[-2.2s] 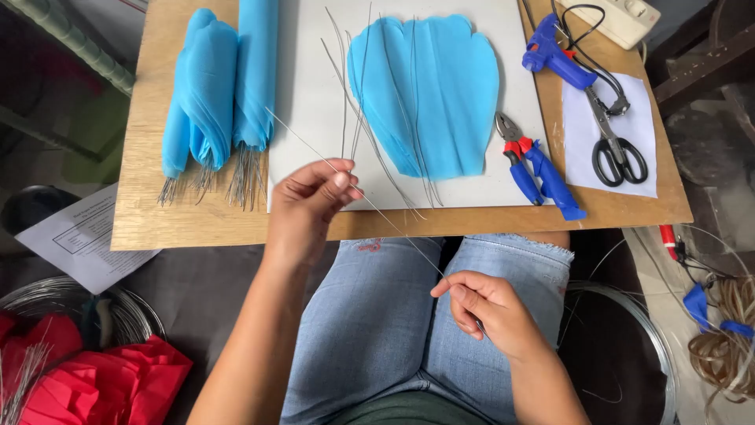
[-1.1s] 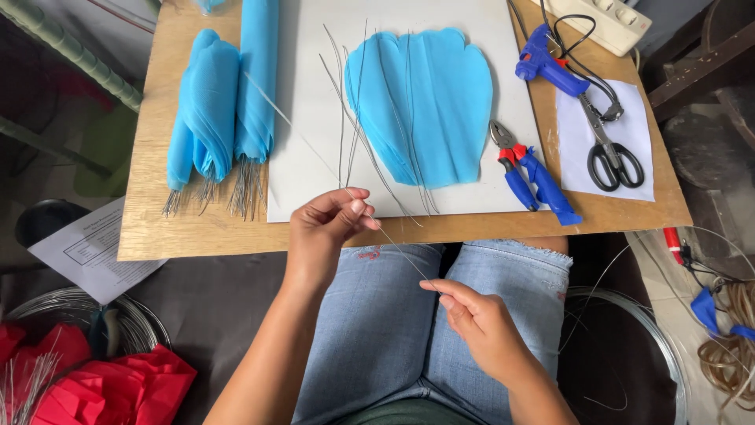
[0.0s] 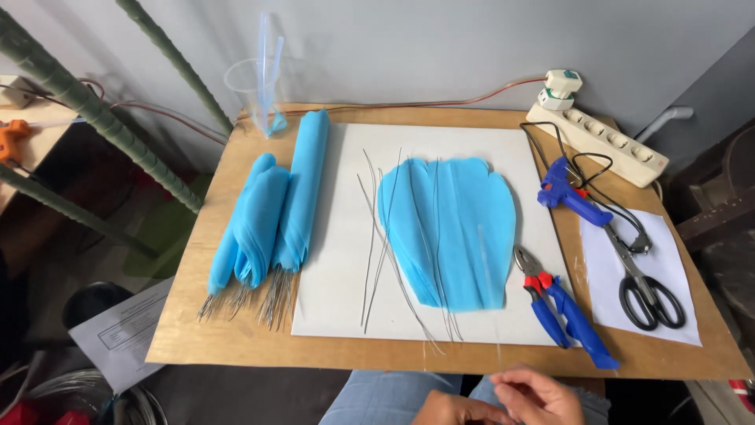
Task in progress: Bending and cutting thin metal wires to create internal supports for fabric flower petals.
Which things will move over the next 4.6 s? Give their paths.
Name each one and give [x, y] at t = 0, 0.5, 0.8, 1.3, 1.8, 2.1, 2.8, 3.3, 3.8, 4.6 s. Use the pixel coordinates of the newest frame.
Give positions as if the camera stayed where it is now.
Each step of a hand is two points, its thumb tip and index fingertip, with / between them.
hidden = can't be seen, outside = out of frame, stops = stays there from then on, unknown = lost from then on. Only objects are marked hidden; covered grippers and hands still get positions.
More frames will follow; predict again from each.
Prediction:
long thin metal wire strand: [499, 360] [531, 349] [529, 355] [521, 360] [528, 366] [529, 368] outside outside outside outside
short thin metal wire: [423, 246] [423, 246] [423, 246] [423, 246] [427, 244] [456, 236] [474, 374] [447, 393] [443, 406] [443, 416]
right hand: [500, 390]/[496, 379] [528, 383]/[523, 368] [528, 388]/[525, 374] [523, 393]/[520, 379] [530, 399]/[524, 386] [531, 395]/[524, 384] outside outside outside outside

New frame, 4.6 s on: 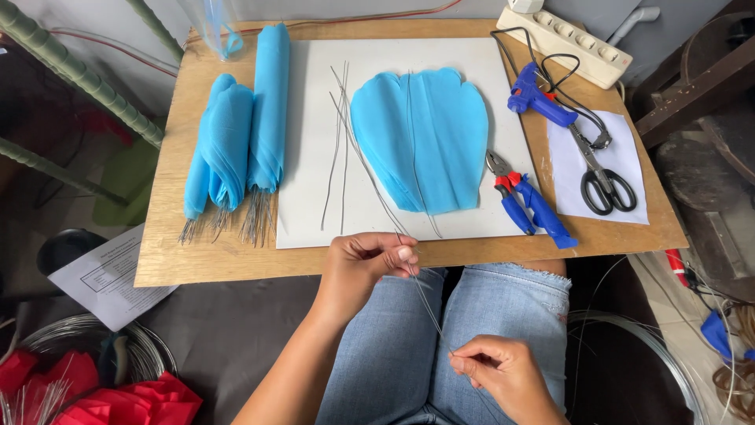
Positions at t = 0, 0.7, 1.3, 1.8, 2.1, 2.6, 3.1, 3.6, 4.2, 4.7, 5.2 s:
long thin metal wire strand: [441, 333] [436, 332] [448, 298] [456, 302] [452, 302] [451, 296] [452, 312] [446, 302] [449, 289] [442, 285] [459, 280]
short thin metal wire: [421, 292] [420, 292] [442, 286] [451, 295] [449, 299] [457, 312] [452, 316] [449, 311] [456, 309] [442, 291] [456, 252]
left hand: [409, 250]/[414, 243] [411, 251]/[414, 248] [445, 258]/[447, 253] [448, 257]/[448, 255] [442, 253]/[441, 253] [446, 258]/[450, 256] [437, 256]/[441, 253] [441, 260]/[445, 255] [446, 258]/[448, 257] [446, 251]/[441, 240] [465, 281]/[460, 275]
right hand: [454, 361]/[453, 364] [450, 363]/[449, 353] [439, 236]/[419, 236] [450, 240]/[429, 236] [459, 276]/[457, 275] [452, 306]/[451, 303] [457, 328]/[457, 322] [459, 325]/[447, 311] [455, 300]/[450, 294] [446, 289]/[438, 287] [455, 239]/[449, 230]

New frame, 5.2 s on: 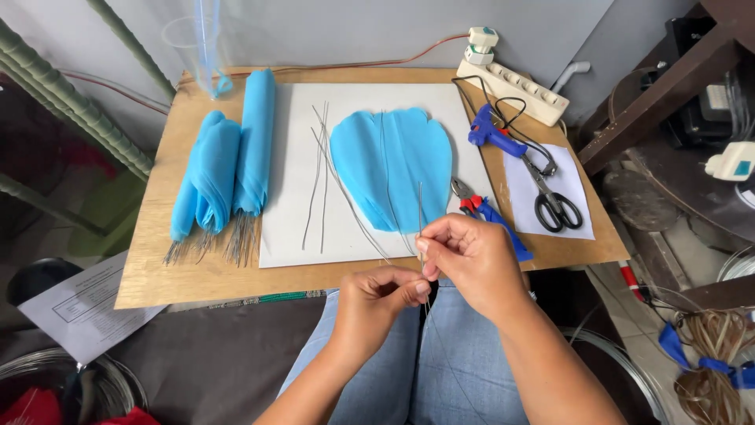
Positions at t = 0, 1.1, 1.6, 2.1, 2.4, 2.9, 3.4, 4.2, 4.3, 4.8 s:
long thin metal wire strand: [426, 283] [413, 275] [429, 289] [415, 284] [408, 290] [411, 320] [421, 338] [434, 331] [435, 331] [438, 349]
short thin metal wire: [423, 260] [411, 220] [426, 194] [354, 185] [331, 187] [297, 283] [307, 353] [322, 372] stops
left hand: [431, 285]/[428, 280] [414, 258]/[413, 249] [434, 297]/[434, 295] [405, 259]/[404, 261] [384, 259]/[387, 259] [410, 351]/[397, 335] [398, 343]/[403, 351] [414, 339]/[424, 351] [416, 339]/[427, 350] [426, 357]/[439, 364]
right hand: [421, 246]/[415, 238] [414, 282]/[412, 281] [422, 261]/[419, 258] [417, 303]/[415, 297] [414, 305]/[413, 298] [426, 320]/[417, 322] [438, 335]/[436, 338] [449, 338]/[439, 331] [447, 333]/[440, 332] [448, 345]/[447, 351]

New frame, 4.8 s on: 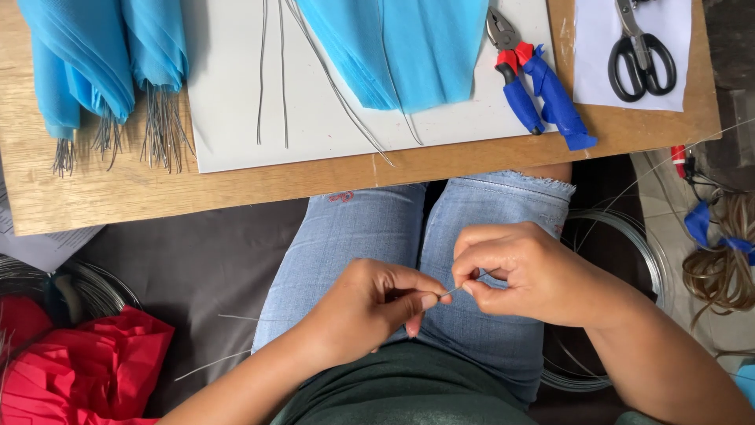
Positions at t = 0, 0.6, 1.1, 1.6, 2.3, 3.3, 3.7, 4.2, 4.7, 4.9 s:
red and blue pliers: [525, 71] [517, 64] [623, 217] [502, 321] [500, 337] [503, 333] [493, 318] [490, 279] [490, 292] [506, 278]
long thin metal wire strand: [452, 290] [472, 284] [482, 284] [492, 296] [526, 311] [534, 309] [593, 335] stops
short thin metal wire: [295, 321] [315, 331] [292, 317] [266, 300] [270, 286] [271, 295] [261, 304] outside [245, 277] [257, 206]
left hand: [434, 296]/[451, 302] [440, 286]/[453, 297] [442, 284]/[456, 294] [462, 291]/[477, 301] [460, 313]/[467, 344] [448, 329]/[480, 322] [462, 302]/[469, 321] [454, 294]/[466, 304] [472, 313]/[484, 323] [440, 321]/[485, 332]
right hand: [465, 282]/[465, 293] [493, 107]/[536, 73] [642, 239]/[594, 241] [520, 351]/[482, 343] [520, 359]/[498, 366] [460, 334]/[467, 317] [452, 331]/[454, 331] [458, 285]/[467, 276] [456, 290]/[461, 289] [467, 281]/[476, 279]

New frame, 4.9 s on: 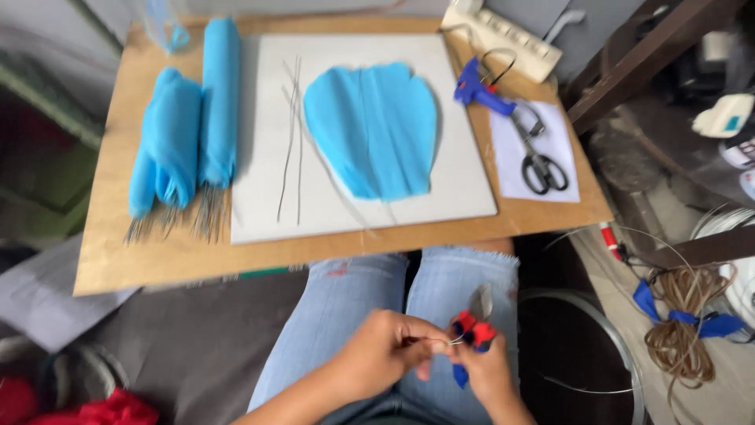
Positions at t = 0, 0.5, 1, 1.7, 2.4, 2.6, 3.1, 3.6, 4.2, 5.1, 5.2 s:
red and blue pliers: [473, 331] [418, 333] [420, 364] [415, 161] stops
long thin metal wire strand: [578, 387] [578, 387] [407, 313] [361, 265] [397, 255] [400, 261] [403, 271] [399, 279] [396, 281] [405, 286] [405, 288]
short thin metal wire: [318, 238] [322, 174] [309, 162] stops
short thin metal wire piece: hidden [331, 172] [318, 154] stops
left hand: [416, 344]/[449, 350] [431, 255]/[430, 243] [375, 295]/[371, 300] [317, 239]/[308, 253] [395, 235]/[387, 222] [396, 231]/[402, 225] [396, 222]/[397, 210] [383, 224]/[384, 219] [360, 211]/[368, 205] [348, 221]/[356, 226] [346, 224]/[352, 226]
right hand: [443, 338]/[451, 337] [394, 347]/[406, 339] [422, 344]/[415, 325] [394, 230]/[386, 215] [405, 256]/[392, 247] [402, 270]/[386, 272] [409, 288]/[396, 282] [412, 303]/[400, 293] [415, 310]/[403, 299] [434, 317]/[417, 322] [435, 316]/[419, 322]

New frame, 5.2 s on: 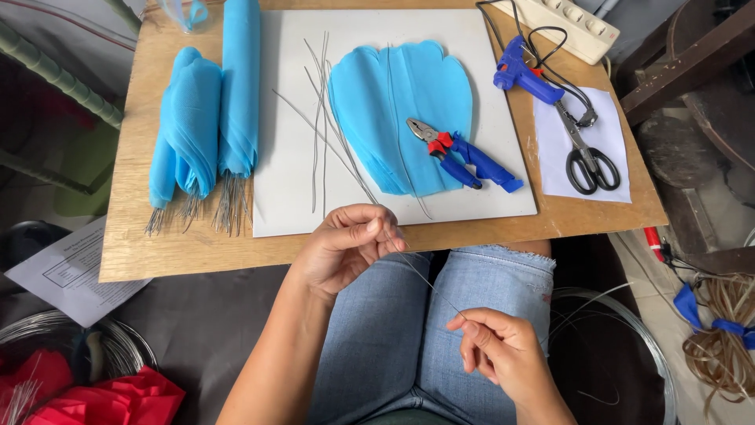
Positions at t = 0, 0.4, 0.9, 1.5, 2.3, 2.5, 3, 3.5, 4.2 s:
left hand: [379, 228]/[385, 230] [406, 237]/[403, 228] [421, 248]/[421, 239] [442, 284]/[430, 258] [428, 267]/[421, 262] [422, 265]/[423, 265] [414, 264]/[416, 264] [424, 272]/[418, 266] [406, 253]/[404, 254]
right hand: [468, 325]/[450, 329] [461, 317]/[441, 317] [450, 320]/[430, 322] [451, 312]/[431, 308] [455, 306]/[443, 303] [453, 298]/[441, 298] [454, 302]/[441, 304] [460, 302]/[448, 306] [476, 314]/[462, 319]

